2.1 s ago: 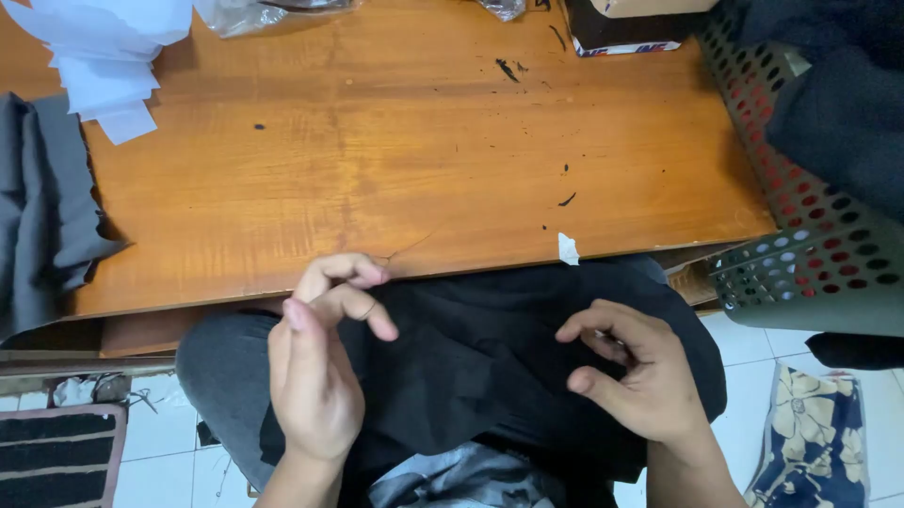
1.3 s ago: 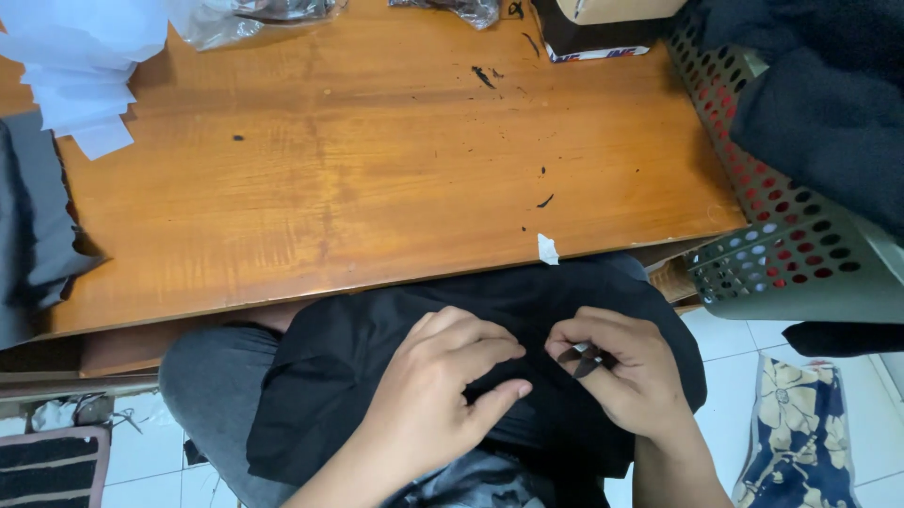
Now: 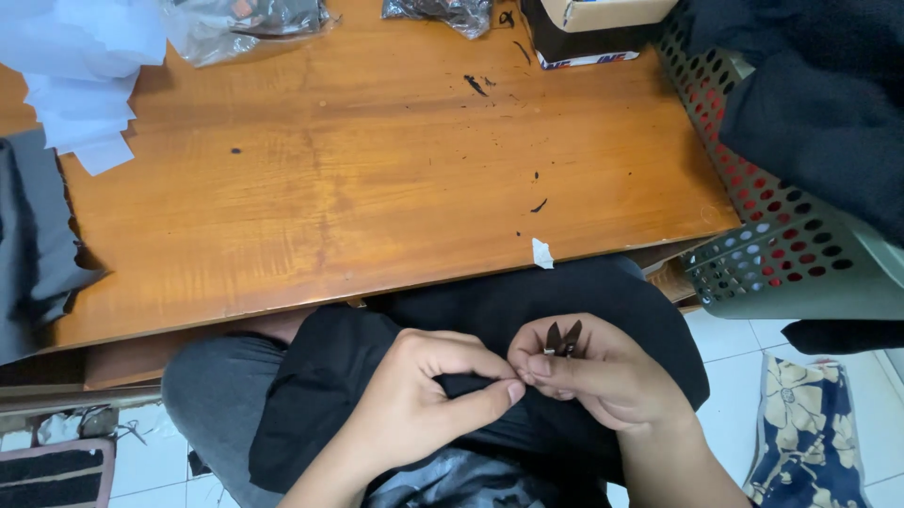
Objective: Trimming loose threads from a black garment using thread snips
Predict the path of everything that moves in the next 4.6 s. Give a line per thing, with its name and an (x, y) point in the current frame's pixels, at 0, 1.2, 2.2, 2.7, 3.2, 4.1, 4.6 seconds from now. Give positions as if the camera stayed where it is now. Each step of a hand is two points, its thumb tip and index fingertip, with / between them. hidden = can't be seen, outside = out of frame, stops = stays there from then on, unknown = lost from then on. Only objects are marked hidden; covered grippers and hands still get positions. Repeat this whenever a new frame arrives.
black garment: (487, 346) (475, 351) (474, 348) (474, 349) (478, 346) (471, 363) (472, 357)
black thread snips: (562, 346) (549, 389) (529, 381) (535, 380) (532, 384) (519, 388) (620, 344)
left hand: (522, 386)/(524, 389) (496, 410)/(505, 406) (471, 364)/(472, 372) (470, 364)/(474, 371) (478, 362)/(482, 369) (477, 403)/(470, 326) (363, 334)/(390, 353)
right hand: (526, 363)/(531, 382) (499, 370)/(499, 388) (495, 382)/(479, 361) (493, 383)/(475, 372) (488, 387)/(466, 375) (469, 381)/(479, 384) (624, 357)/(596, 323)

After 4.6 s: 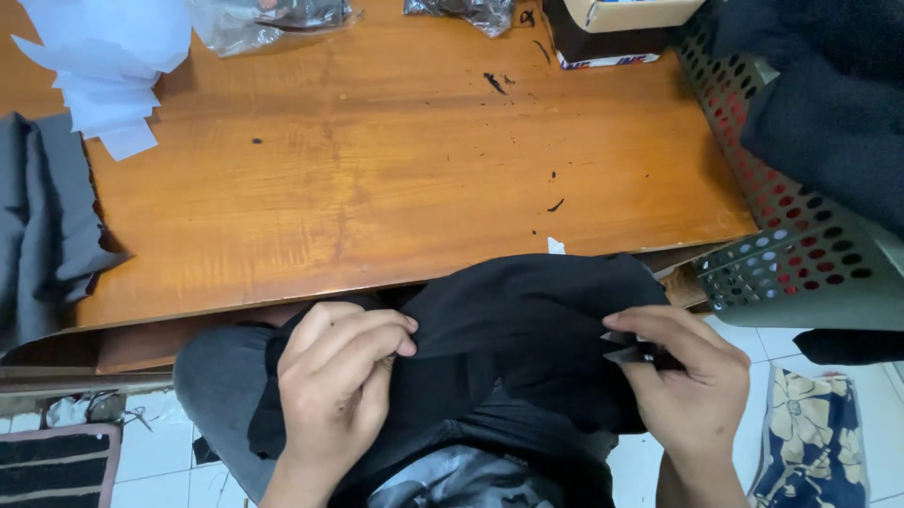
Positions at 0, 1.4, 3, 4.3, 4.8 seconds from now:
black garment: (487, 356) (485, 350) (391, 362) (451, 342) (428, 365)
black thread snips: (636, 349) (737, 305) outside (782, 374) (742, 364)
left hand: (384, 327)/(410, 348) (427, 313)/(428, 339) (61, 381)/(51, 349) (249, 397)/(175, 339) (347, 355)/(314, 359)
right hand: (639, 362)/(612, 326) (699, 261)/(675, 276) (664, 475)/(686, 491) (772, 367)/(770, 373) (685, 331)/(723, 368)

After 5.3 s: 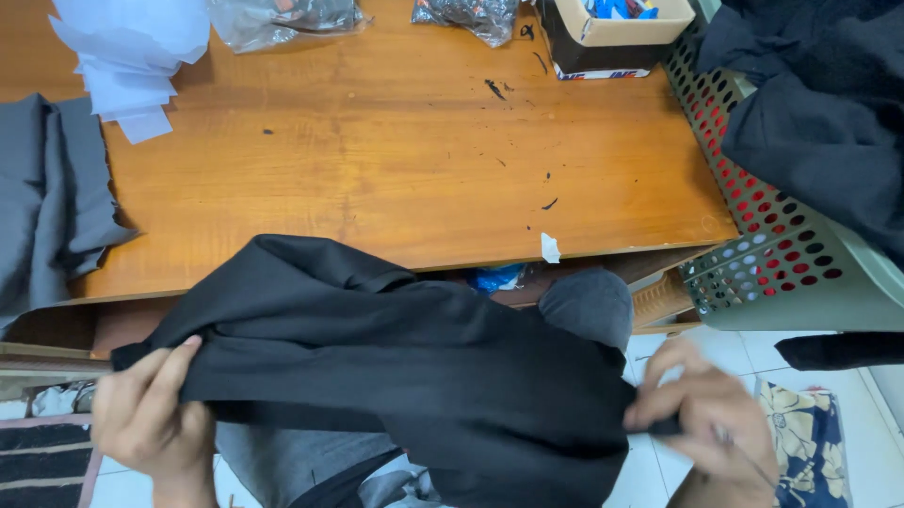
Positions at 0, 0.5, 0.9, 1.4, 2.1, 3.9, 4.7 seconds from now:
black garment: (424, 367) (416, 396) (406, 391) (417, 394) (396, 364) (393, 392) (394, 379)
black thread snips: (734, 447) (603, 365) (615, 378) (679, 401) (579, 339) hidden (753, 416)
left hand: (163, 395)/(202, 341) (288, 421)/(254, 396) (457, 365)/(453, 307) (441, 370)/(463, 373) (312, 280)/(267, 275) (387, 451)/(351, 454) (54, 380)/(127, 323)
right hand: (671, 436)/(697, 444) (565, 368)/(600, 378) (558, 364)/(613, 378) (583, 355)/(659, 390) (549, 330)/(535, 350) outside (688, 313)/(687, 381)

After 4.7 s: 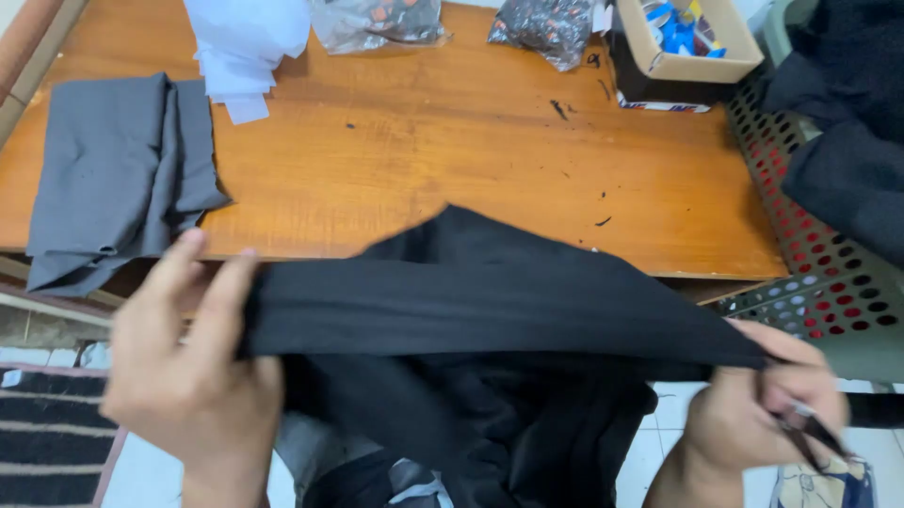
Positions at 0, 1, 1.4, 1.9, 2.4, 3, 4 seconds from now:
black garment: (473, 346) (453, 364) (449, 369) (463, 356) stops
black thread snips: (808, 430) (595, 367) (551, 380) (613, 374) (708, 375) (494, 364) (570, 329)
left hand: (204, 298)/(261, 262) (227, 394)/(172, 335) (380, 370)/(394, 334) (248, 344)/(291, 315) (313, 395)/(350, 378) (336, 417)/(346, 391) (419, 388)/(406, 367)
right hand: (748, 328)/(742, 392) (526, 364)/(583, 378) (493, 387)/(539, 395) (591, 370)/(580, 360) (652, 361)/(702, 389) (431, 379)/(491, 379) (489, 353)/(546, 350)

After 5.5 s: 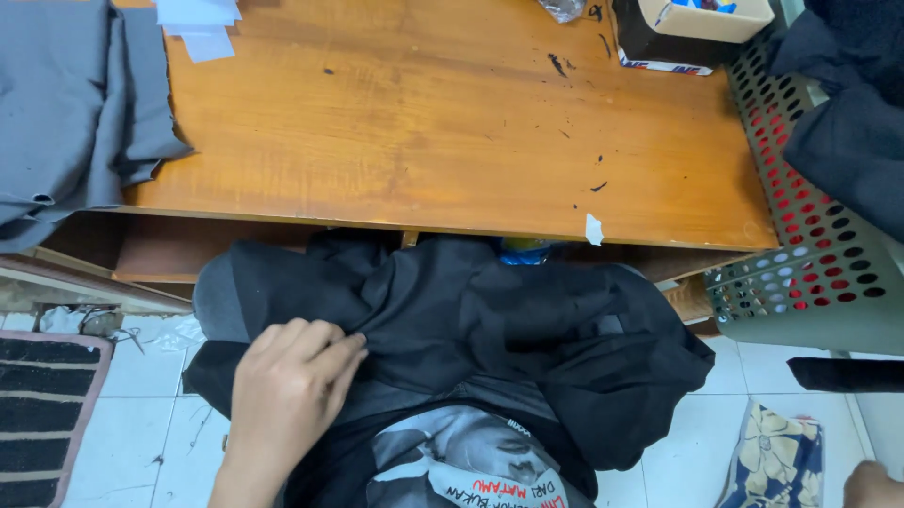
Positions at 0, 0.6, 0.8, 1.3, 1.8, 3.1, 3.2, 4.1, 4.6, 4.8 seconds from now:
black garment: (459, 332) (475, 332) (474, 331) (469, 327) (468, 334) (480, 321) (475, 317) (474, 328) (468, 330) (466, 329)
black thread snips: hidden (543, 378) (612, 345) (672, 352) (628, 377) (572, 357) (588, 336) (517, 331) stops
left hand: (362, 348)/(360, 345) (457, 332)/(441, 315) (429, 309)/(430, 315) (482, 375)/(489, 355) (469, 342)/(458, 373) (513, 353)/(523, 343) (505, 345)/(513, 343) (486, 327)/(491, 345) (483, 327)/(485, 350) (483, 328)/(485, 352)

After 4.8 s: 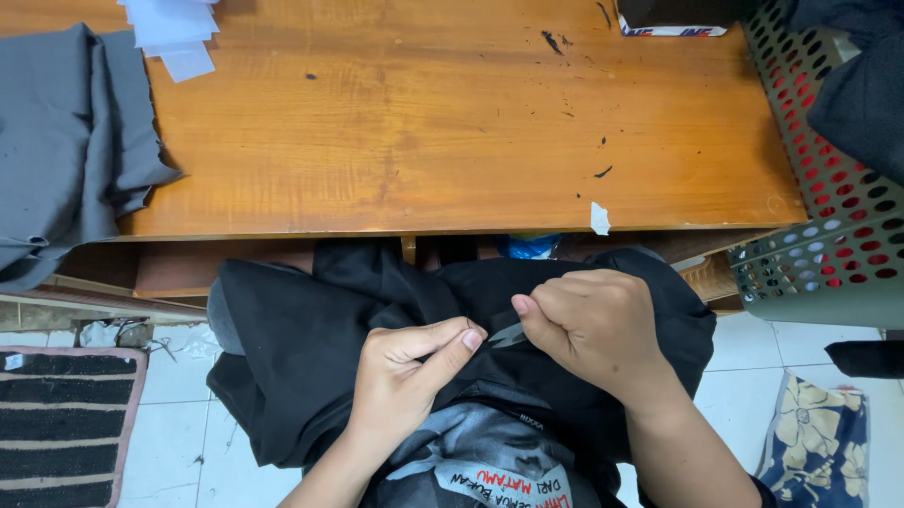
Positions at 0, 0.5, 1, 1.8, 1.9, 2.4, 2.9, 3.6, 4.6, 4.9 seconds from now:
black garment: (459, 336) (458, 337) (457, 338) (458, 340) (455, 341) (447, 350) (436, 341) (451, 340) (439, 337) (437, 344)
black thread snips: (510, 334) (503, 342) (499, 346) (619, 355) (615, 362) (595, 453) (651, 360) (660, 380) (681, 330) (679, 322)
left hand: (476, 334)/(480, 358) (476, 334)/(484, 349) (477, 334)/(485, 349) (384, 296)/(387, 283) (361, 286)/(364, 273) (143, 279)/(165, 300) (72, 364)/(62, 354) (460, 350)/(459, 365) (436, 415)/(453, 418) (259, 412)/(283, 390)
right hand: (521, 293)/(567, 330) (506, 300)/(559, 336) (502, 301)/(555, 338) (554, 374)/(615, 350) (561, 368)/(613, 360) (538, 388)/(590, 418) (611, 336)/(649, 365) (607, 344)/(649, 376) (649, 304)/(672, 330) (629, 307)/(679, 326)

